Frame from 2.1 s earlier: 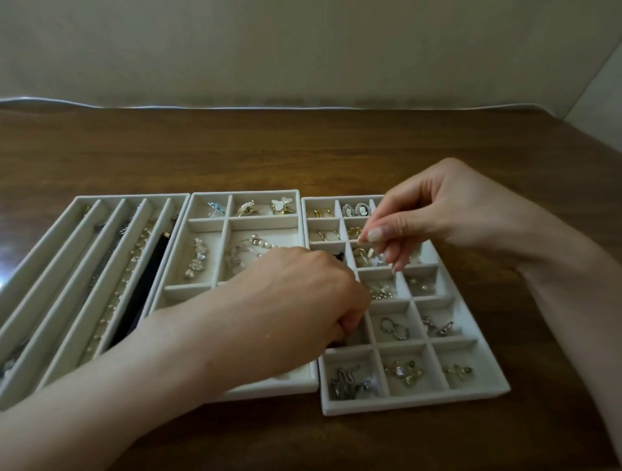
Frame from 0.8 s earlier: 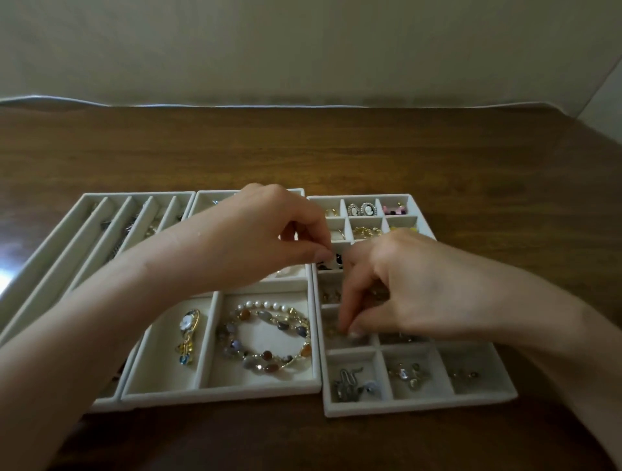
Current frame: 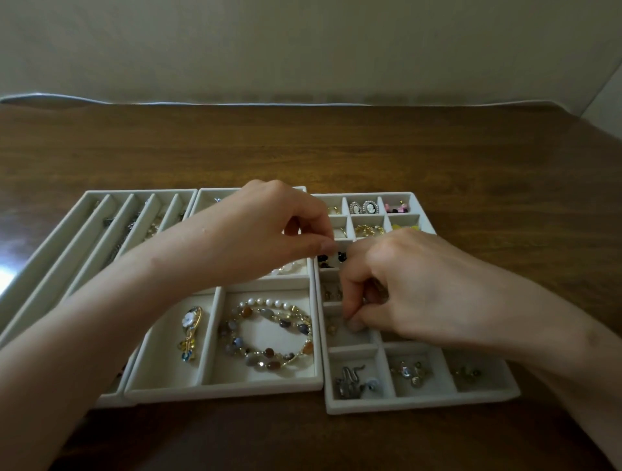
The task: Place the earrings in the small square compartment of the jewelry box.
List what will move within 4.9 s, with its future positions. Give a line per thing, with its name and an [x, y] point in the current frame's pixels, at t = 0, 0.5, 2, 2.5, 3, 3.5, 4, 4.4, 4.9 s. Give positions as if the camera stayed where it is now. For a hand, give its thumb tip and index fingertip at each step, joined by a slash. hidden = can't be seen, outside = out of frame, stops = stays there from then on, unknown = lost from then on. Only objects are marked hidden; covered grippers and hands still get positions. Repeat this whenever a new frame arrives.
small gold earring: hidden hidden [357, 321] [347, 329] stops
left hand: [343, 245]/[339, 255] [339, 243]/[340, 253] [353, 264]/[342, 280] [354, 262]/[342, 269] [352, 261]/[342, 268] [362, 301]/[397, 318] [354, 296]/[389, 318] [349, 294]/[393, 319] [390, 266]/[412, 269]
right hand: [342, 318]/[345, 323] [338, 320]/[338, 319] [342, 313]/[337, 311] [344, 317]/[331, 319] [336, 335]/[339, 322] [406, 320]/[390, 336] [414, 319]/[388, 342] [421, 303]/[393, 324] [439, 326]/[425, 314]

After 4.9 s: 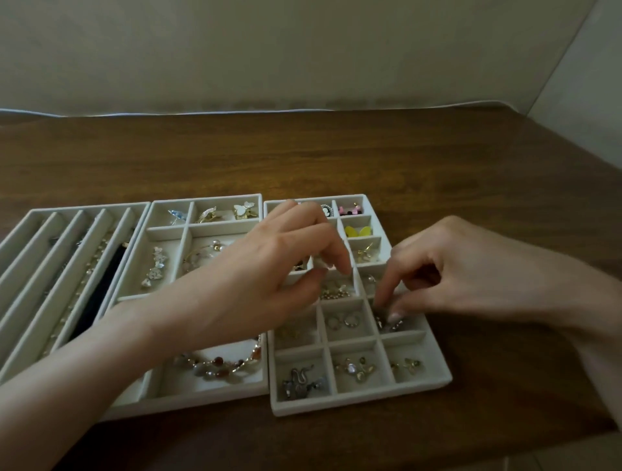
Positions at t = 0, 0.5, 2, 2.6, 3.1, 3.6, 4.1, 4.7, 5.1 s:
pink gem earring: [382, 321] [388, 293] [370, 268] [376, 273] [377, 288] [379, 303] [380, 319] stops
pink gem earring: [397, 324] [397, 324] [393, 311] [402, 297] [436, 286] [437, 272] [418, 286] [401, 320] [395, 321]
left hand: [329, 268]/[353, 269] [382, 279]/[387, 263] [369, 263]/[381, 262] [379, 276]/[382, 272] [406, 307]/[410, 307] [404, 295]/[407, 290] [363, 228]/[356, 236] [348, 224]/[347, 228] [352, 224]/[350, 230]
right hand: [381, 321]/[367, 312] [382, 302]/[381, 293] [383, 304]/[380, 300] [396, 291]/[400, 290] [428, 279]/[435, 274] [433, 282]/[416, 266] [414, 296]/[403, 283] [405, 322]/[357, 280] [417, 341]/[365, 289]

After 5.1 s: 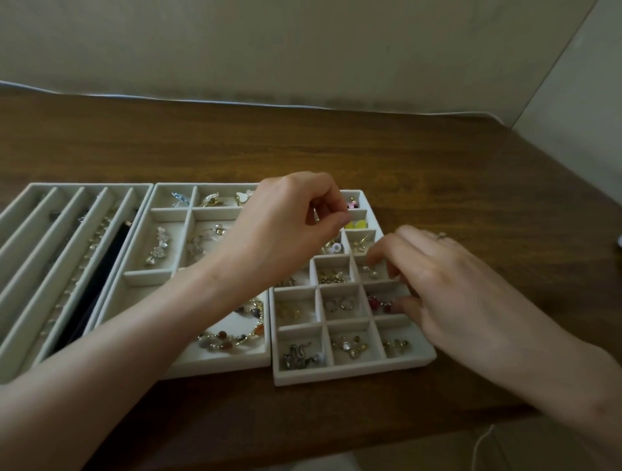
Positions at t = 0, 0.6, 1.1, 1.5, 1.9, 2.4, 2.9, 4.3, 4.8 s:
left hand: [354, 213]/[351, 219] [349, 215]/[348, 218] [351, 218]/[350, 221] [363, 230]/[360, 233] [372, 237]/[370, 242] [373, 238]/[369, 243] [374, 237]/[368, 242] [369, 243]/[370, 246] [371, 241]/[371, 246]
right hand: [405, 325]/[361, 275] [370, 287]/[361, 268] [412, 300]/[408, 285] [396, 346]/[394, 339] [391, 332]/[394, 333] [411, 340]/[407, 338] [384, 332]/[379, 324] [383, 336]/[387, 334] [411, 332]/[405, 327]

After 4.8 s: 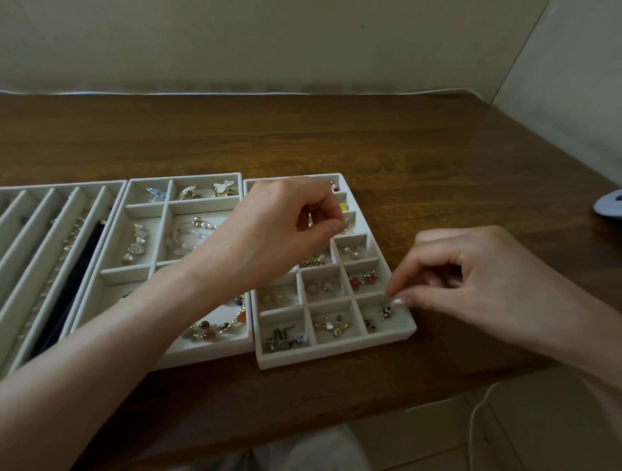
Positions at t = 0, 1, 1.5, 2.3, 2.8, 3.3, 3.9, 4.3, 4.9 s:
right hand: [389, 307]/[382, 303] [372, 323]/[358, 321] [367, 329]/[358, 314] [366, 335]/[372, 320] [373, 330]/[369, 315] [367, 333]/[367, 318] [389, 332]/[383, 324] [387, 338]/[387, 321] [379, 332]/[381, 322]

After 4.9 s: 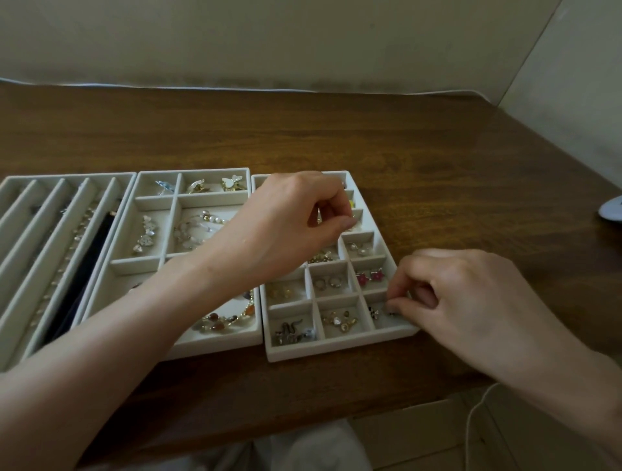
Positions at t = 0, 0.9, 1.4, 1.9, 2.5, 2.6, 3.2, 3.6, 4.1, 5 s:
gold crystal drop earring: [347, 321] [345, 321] [363, 257] [363, 253] [364, 247] [364, 246] [363, 245] [359, 265] [359, 299] [348, 324]
left hand: [356, 216]/[352, 219] [352, 211]/[347, 216] [349, 267]/[373, 236] [353, 264]/[366, 238] [352, 251]/[366, 229] [353, 250]/[366, 230] [359, 263]/[370, 232] [360, 266]/[366, 237] [352, 226]/[354, 225] [353, 214]/[353, 220]
right hand: [385, 328]/[388, 318] [342, 334]/[344, 326] [377, 259]/[362, 243] [378, 265]/[358, 237] [378, 256]/[366, 237] [379, 255]/[366, 237] [373, 256]/[364, 239] [362, 275]/[358, 257] [361, 309]/[356, 297] [324, 302]/[318, 301]

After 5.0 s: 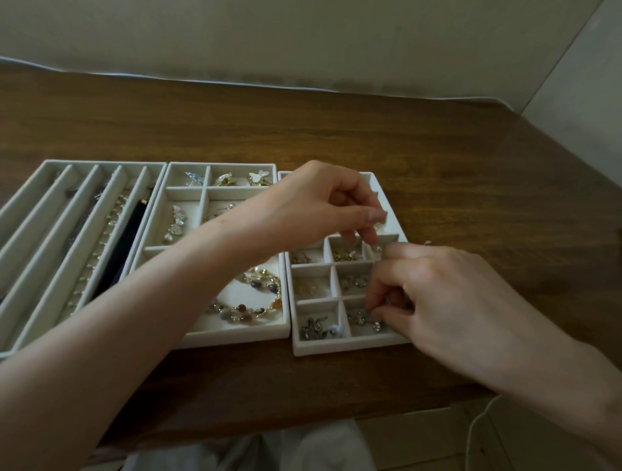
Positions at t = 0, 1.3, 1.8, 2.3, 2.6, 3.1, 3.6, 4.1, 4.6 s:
silver snake earring: [328, 330] [328, 330] [328, 330] [328, 330] [328, 330] [324, 328] [325, 328] [349, 297] [352, 299]
left hand: [385, 215]/[383, 221] [386, 218]/[385, 224] [386, 219]/[384, 226] [382, 210]/[381, 216] [376, 193]/[371, 201] [340, 220]/[333, 228] [321, 280]/[312, 270] [326, 324]/[320, 310] [333, 310]/[332, 309]
right hand: [352, 300]/[346, 299] [353, 325]/[354, 322] [338, 308]/[358, 315] [366, 301]/[365, 297] [318, 325]/[312, 319] [309, 321]/[311, 323] [309, 327]/[310, 324] [341, 296]/[341, 296] [352, 295]/[352, 295]

